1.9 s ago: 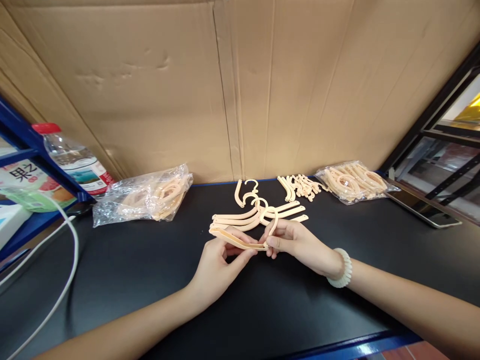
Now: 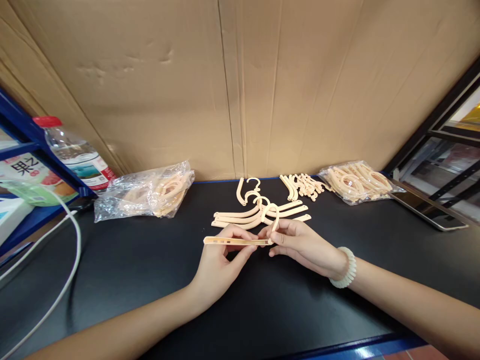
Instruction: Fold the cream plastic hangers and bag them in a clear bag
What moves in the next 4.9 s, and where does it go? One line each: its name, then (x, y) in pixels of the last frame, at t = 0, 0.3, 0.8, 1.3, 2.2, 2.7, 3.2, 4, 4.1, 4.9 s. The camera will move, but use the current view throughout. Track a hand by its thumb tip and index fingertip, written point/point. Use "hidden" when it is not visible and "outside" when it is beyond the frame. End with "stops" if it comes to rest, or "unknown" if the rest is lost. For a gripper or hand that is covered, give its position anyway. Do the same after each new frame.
cream plastic hanger arm: (236, 242) (239, 245) (238, 241) (237, 237) (232, 228) (228, 232) stops
cream plastic hanger hook: (275, 214) (272, 215) (274, 217) (280, 219) (282, 215) (259, 215) (250, 213) (251, 212) (251, 211) (253, 217)
cream plastic hanger arm: (288, 186) (288, 186) (288, 186) (288, 186) (288, 186) (288, 186) (288, 186) (287, 181) (286, 178) (251, 202)
left hand: (254, 244)/(253, 245) (256, 249)/(259, 250) (258, 249)/(262, 248) (257, 247)/(257, 245) (253, 238)/(245, 234) (265, 244)/(263, 243) (263, 241)/(258, 243) (264, 240)/(259, 242) (263, 239)/(259, 241) (262, 243)/(258, 241)
right hand: (269, 234)/(269, 238) (269, 235)/(271, 240) (264, 235)/(271, 240) (267, 237)/(270, 238) (268, 236)/(267, 235) (265, 238)/(267, 232) (296, 193)/(289, 197) (299, 172)/(292, 173) (307, 169)/(304, 168) (271, 229)/(264, 211)

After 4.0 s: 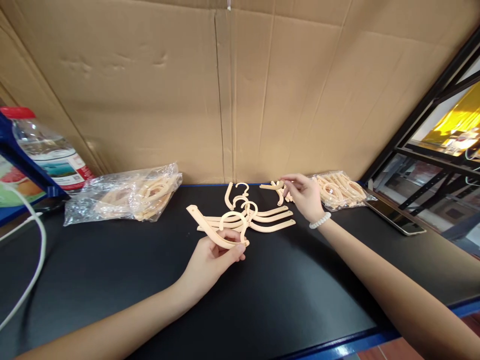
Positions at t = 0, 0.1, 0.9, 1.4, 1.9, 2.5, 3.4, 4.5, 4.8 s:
cream plastic hanger arm: (213, 234) (212, 233) (212, 235) (211, 236) (213, 235) (217, 241) (215, 235) (226, 242) (225, 245)
cream plastic hanger hook: (239, 217) (238, 216) (240, 221) (236, 227) (238, 230) (238, 240) (238, 226) (259, 215) (254, 213)
cream plastic hanger arm: (273, 187) (272, 184) (238, 206) (262, 215) (254, 219) (255, 224) (243, 217) (280, 235) (276, 238)
left hand: (249, 245)/(245, 247) (249, 244)/(245, 246) (247, 248)/(244, 246) (246, 249)/(241, 248) (249, 252)/(243, 249) (251, 259)/(248, 255) (249, 252)/(245, 252) (225, 238)/(219, 242) (223, 243)/(221, 247)
right hand: (285, 180)/(279, 180) (292, 176)/(290, 176) (257, 234)/(251, 216) (251, 241)/(248, 236) (246, 249)/(244, 246) (248, 248)/(246, 250) (247, 248)/(250, 250) (285, 237)/(291, 234) (281, 237)/(287, 236)

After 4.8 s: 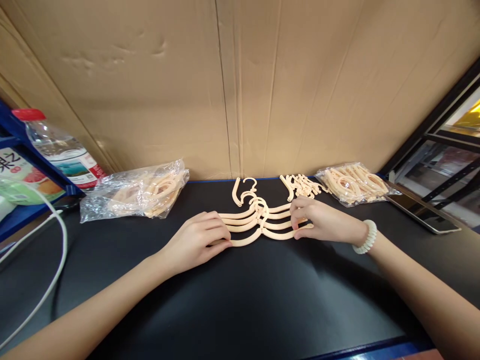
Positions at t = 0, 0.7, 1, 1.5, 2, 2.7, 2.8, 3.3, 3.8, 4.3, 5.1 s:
cream plastic hanger arm: (234, 243) (236, 228) stops
cream plastic hanger arm: (287, 236) (286, 222) (288, 227) stops
cream plastic hanger arm: (234, 192) (234, 192) (234, 192) (234, 192) (234, 192) (234, 192) (234, 192) (228, 186) (227, 213) (236, 230) (237, 241)
cream plastic hanger hook: (253, 182) (253, 182) (253, 182) (253, 182) (253, 182) (253, 182) (253, 182) (252, 179) (268, 188) (285, 199) (277, 211)
left hand: (231, 240)/(230, 244) (223, 224)/(230, 224) (223, 226)/(230, 226) (221, 224)/(229, 224) (220, 222)/(227, 224) (224, 199)/(229, 181) (232, 191)/(231, 178) (237, 182)/(233, 177) (236, 208)/(232, 202) (243, 230)/(236, 228) (244, 244)/(245, 241)
right hand: (293, 234)/(298, 233) (298, 214)/(293, 216) (306, 198)/(301, 203) (316, 188)/(309, 192) (312, 191)/(306, 196) (277, 187)/(274, 189) (267, 189)/(264, 188) (249, 188)/(250, 185) (276, 189)/(275, 188) (277, 222)/(276, 204) (271, 234)/(272, 236)

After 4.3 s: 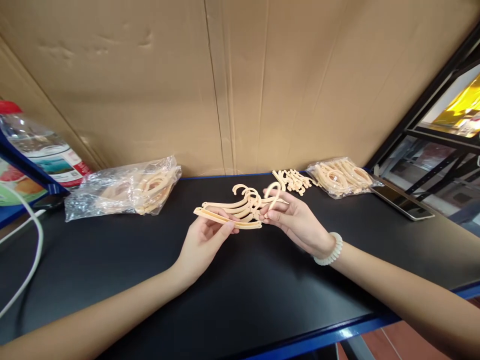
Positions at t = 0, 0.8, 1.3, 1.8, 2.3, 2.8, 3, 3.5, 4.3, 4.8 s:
cream plastic hanger arm: (227, 221) (230, 232) (232, 233) (227, 227) (227, 225) (225, 227) (222, 223) (216, 228) (225, 224) (215, 232)
cream plastic hanger hook: (275, 191) (267, 203) (268, 210) (264, 206) (239, 210) (242, 220) (241, 218) (267, 224) (245, 221) (233, 223)
cream plastic hanger arm: (281, 181) (281, 181) (281, 181) (281, 181) (281, 181) (280, 180) (284, 176) (274, 174) (249, 213) (257, 196)
left hand: (235, 222)/(228, 221) (236, 236)/(237, 233) (238, 237)/(240, 234) (237, 222)/(230, 226) (234, 220)/(233, 225) (233, 218)/(239, 228) (229, 216)/(239, 226) (246, 235)/(231, 240) (250, 236)/(242, 236) (250, 236)/(248, 238)
right hand: (268, 213)/(267, 197) (262, 225)/(263, 227) (257, 229)/(264, 231) (259, 219)/(258, 224) (287, 187)/(279, 189) (283, 188)/(279, 192) (288, 174)/(283, 173) (298, 175)/(288, 177) (257, 231)/(252, 236) (268, 215)/(265, 198)

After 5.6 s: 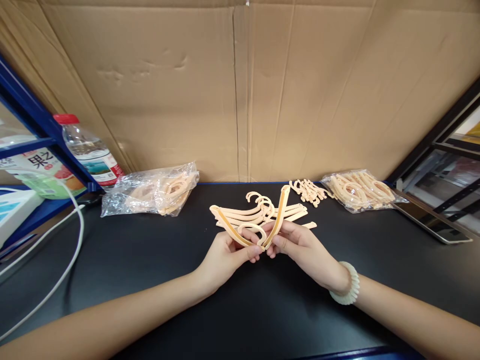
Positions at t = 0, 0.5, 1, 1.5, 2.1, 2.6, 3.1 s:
cream plastic hanger hook: (255, 226) (250, 234) (251, 231) (251, 239) (253, 217) (271, 210) (270, 211)
cream plastic hanger arm: (280, 217) (275, 219) (278, 222) (275, 226) (282, 222) (298, 228) (291, 234)
left hand: (265, 249)/(259, 248) (267, 253)/(262, 254) (266, 249)/(260, 250) (267, 256)/(264, 256) (264, 243)/(253, 242) (234, 229)/(228, 226) (233, 232)/(228, 233)
right hand: (270, 236)/(262, 232) (269, 239)/(262, 230) (267, 240)/(267, 240) (267, 244)/(266, 246) (266, 243)/(272, 237) (296, 235)/(297, 227) (298, 232)/(298, 231)

